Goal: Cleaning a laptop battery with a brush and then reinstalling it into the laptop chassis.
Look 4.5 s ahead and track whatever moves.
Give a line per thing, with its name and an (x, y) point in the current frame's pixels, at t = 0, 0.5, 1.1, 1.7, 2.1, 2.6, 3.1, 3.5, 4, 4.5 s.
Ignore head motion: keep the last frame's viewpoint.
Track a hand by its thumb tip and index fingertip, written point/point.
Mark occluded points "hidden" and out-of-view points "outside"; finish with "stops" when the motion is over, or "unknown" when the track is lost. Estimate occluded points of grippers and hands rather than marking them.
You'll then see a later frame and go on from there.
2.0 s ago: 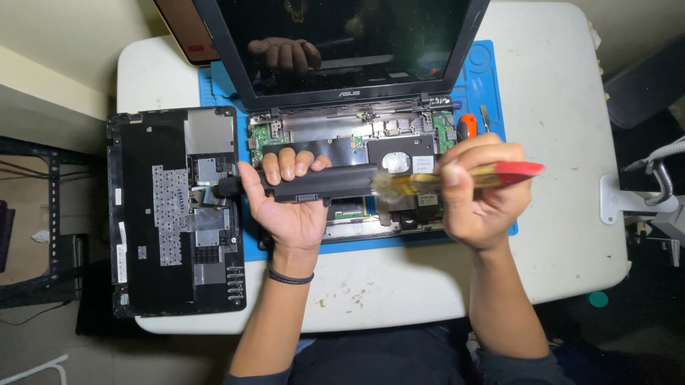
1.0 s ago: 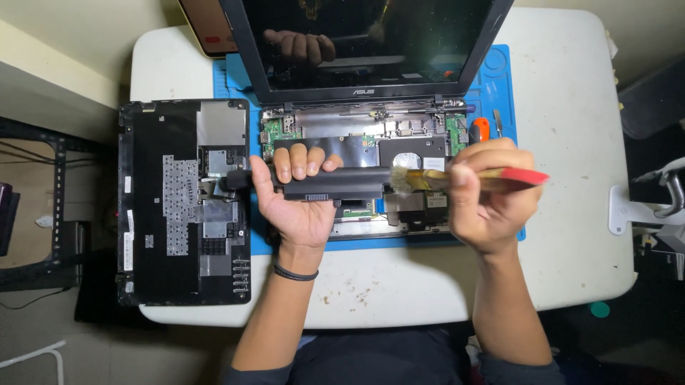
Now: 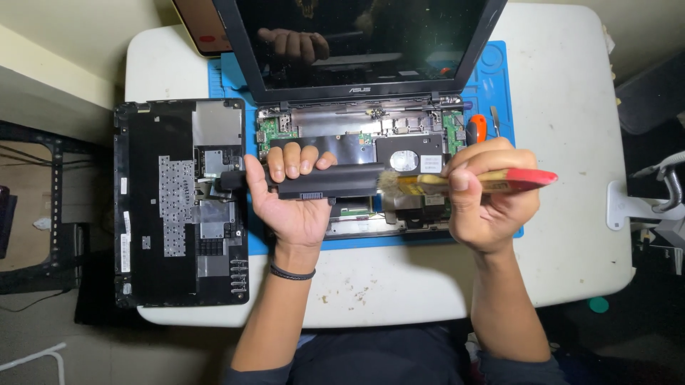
black laptop battery: (305, 182) (311, 179) (326, 175) (326, 170) (331, 175) (324, 179) (338, 173) (342, 176) (344, 175) (347, 192)
wooden paintbrush with red tip: (469, 182) (406, 190) (367, 183) (338, 184) (344, 176) (352, 138) (355, 143) (343, 164) (340, 174) (354, 145)
left hand: (245, 158)/(278, 182) (256, 162)/(297, 162) (279, 163)/(304, 144) (304, 161)/(320, 144) (304, 168)/(327, 147) (290, 150)/(323, 151) (321, 165)/(327, 149) (330, 170)/(344, 161) (333, 170)/(343, 154) (317, 168)/(332, 134)
right hand: (461, 165)/(468, 173) (394, 186)/(401, 195) (370, 197)/(378, 183) (336, 200)/(349, 185) (347, 200)/(364, 178) (359, 140)/(371, 124) (371, 154)/(403, 136) (355, 185)/(395, 170) (339, 190)/(378, 199) (369, 154)/(402, 148)

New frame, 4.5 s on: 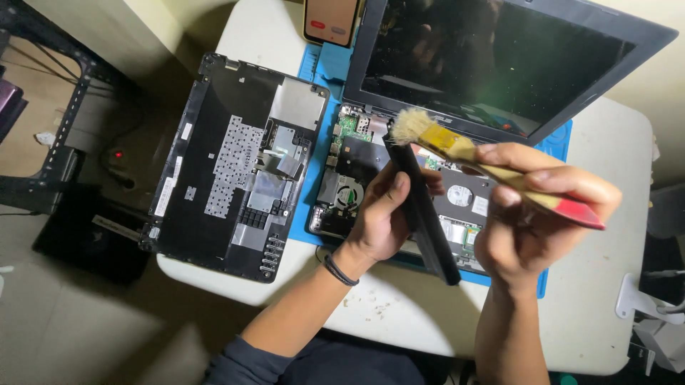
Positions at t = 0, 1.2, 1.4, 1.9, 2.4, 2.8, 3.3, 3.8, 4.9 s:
black laptop battery: (422, 209) (392, 223) (395, 222) (370, 202) (357, 183) (388, 174) (409, 172) (412, 179) (395, 186)
wooden paintbrush with red tip: (495, 171) (490, 172) (491, 166) (454, 206) (493, 181) (462, 166) (559, 177) (565, 197) (546, 202)
left hand: (405, 178)/(420, 151) (378, 164)/(419, 160) (385, 169)/(430, 150) (347, 147)/(380, 112) (312, 150)/(332, 135) (337, 147)/(354, 135) (420, 172)/(406, 124) (421, 189)/(396, 216) (417, 199)/(404, 181)
right hand: (509, 184)/(546, 189) (502, 182)/(534, 184) (496, 175)/(531, 180) (455, 205)/(477, 199) (505, 172)/(524, 163) (496, 165)/(500, 158) (589, 168)/(601, 170) (572, 186)/(599, 197) (560, 192)/(581, 194)

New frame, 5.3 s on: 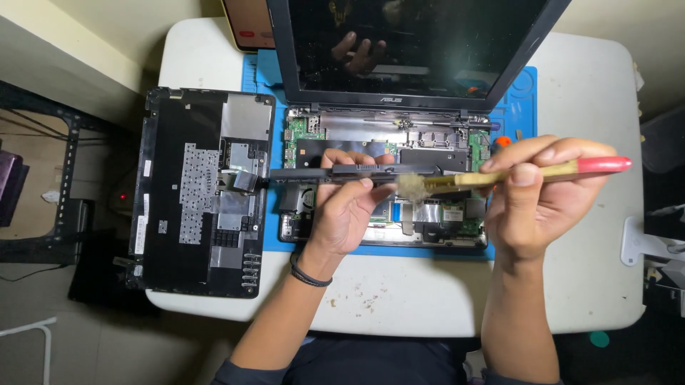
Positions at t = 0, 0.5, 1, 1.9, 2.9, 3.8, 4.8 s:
black laptop battery: (349, 174) (348, 170) (341, 170) (326, 171) (297, 188) (307, 187) (307, 180)
wooden paintbrush with red tip: (512, 176) (551, 160) (527, 172) (497, 173) (432, 142) (433, 148) (409, 177)
left hand: (370, 184)/(351, 165) (360, 173)/(356, 176) (357, 173)/(356, 163) (349, 178)/(325, 159) (284, 199)/(286, 173) (299, 196)/(299, 172) (308, 180)/(306, 165)
right hand: (526, 158)/(549, 158) (559, 142)/(587, 149) (535, 151)/(558, 152) (503, 156)/(523, 158) (434, 143)/(443, 140) (434, 144)/(440, 135) (415, 168)/(423, 160)

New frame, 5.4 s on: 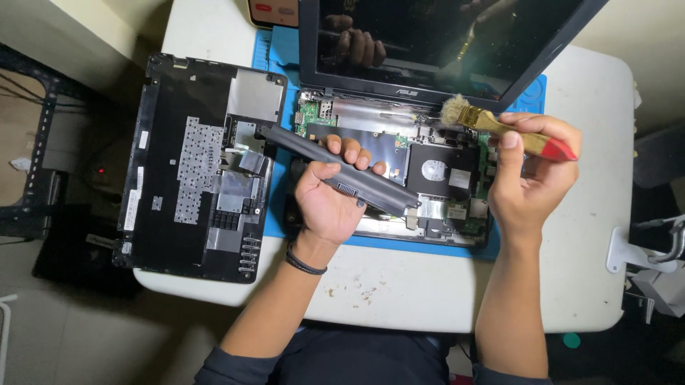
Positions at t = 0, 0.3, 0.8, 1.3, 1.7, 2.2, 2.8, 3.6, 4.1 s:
black laptop battery: (339, 171) (354, 175) (347, 177) (345, 176) (345, 176) (353, 179) stops
wooden paintbrush with red tip: (507, 130) (473, 157) (391, 177) (384, 176) (386, 160) (403, 146) (369, 127) (379, 106) (359, 106)
thin screwdriver with dark blue handle: (449, 127) (449, 127) (449, 127) (461, 130) (441, 180) (430, 176) (457, 173) stops
left hand: (338, 167)/(334, 155) (358, 157)/(357, 148) (364, 161)/(350, 158) (355, 158)/(343, 157) (352, 153)/(341, 150) (359, 153)/(364, 167) (336, 152)/(352, 162) stops
right hand: (515, 132)/(525, 128) (490, 164)/(495, 152) (463, 130)/(461, 114) (472, 129)/(472, 129) (441, 178)/(440, 175) (444, 140)/(426, 128) (371, 121)/(369, 115) (383, 95)/(385, 93) (366, 99)/(366, 97)

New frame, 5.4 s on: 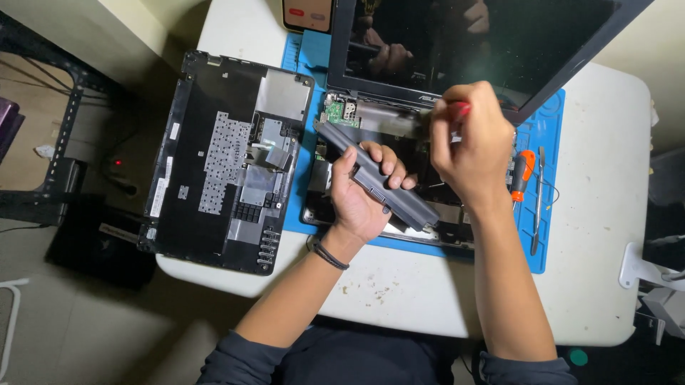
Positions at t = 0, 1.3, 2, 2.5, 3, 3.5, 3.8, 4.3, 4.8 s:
wooden paintbrush with red tip: (454, 115) (482, 131) (413, 114) (399, 105) (399, 105) (500, 119) (466, 124) (412, 112) (462, 122)
right hand: (444, 100)/(443, 103) (487, 118)/(481, 124) (417, 101)/(409, 105) (418, 99)/(407, 98) (413, 100)/(407, 100) (505, 108)/(503, 106) (463, 114)/(461, 114) (426, 101)/(421, 102) (454, 115)/(455, 110)

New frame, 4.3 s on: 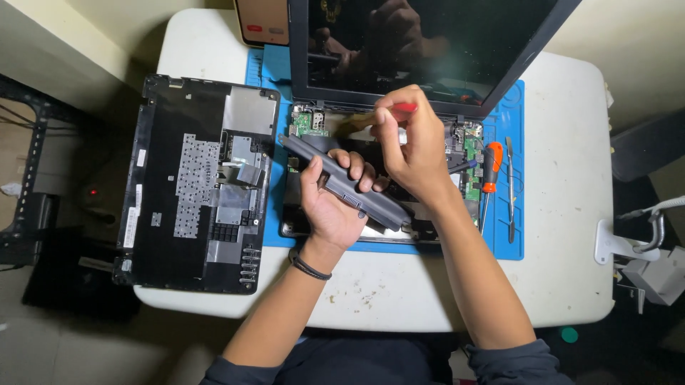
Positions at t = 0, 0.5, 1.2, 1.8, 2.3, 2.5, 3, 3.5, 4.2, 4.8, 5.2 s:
black laptop battery: (345, 183) (349, 183) (344, 182) (346, 183) (345, 183) (346, 183) (345, 183) (346, 183) (341, 184) (336, 172) (358, 150)
wooden paintbrush with red tip: (374, 118) (425, 122) (474, 114) (366, 113) (369, 111) (422, 111) (418, 109) (466, 113) (457, 129) (417, 173) (415, 178)
left hand: (316, 156)/(342, 165) (317, 157)/(343, 167) (316, 156)/(340, 166) (316, 157)/(341, 164) (317, 156)/(341, 164) (317, 156)/(341, 165) (319, 157)/(342, 170) (319, 158)/(343, 169) (299, 155)/(330, 165) (295, 148)/(323, 142) (311, 133)/(335, 125)
right hand: (386, 106)/(382, 107) (417, 116)/(417, 111) (475, 100)/(470, 105) (382, 102)/(374, 104) (387, 100)/(381, 100) (419, 98)/(417, 96) (428, 98)/(427, 98) (470, 106)/(468, 109) (482, 111)/(486, 109) (417, 166)/(426, 162) (430, 155)/(419, 135)

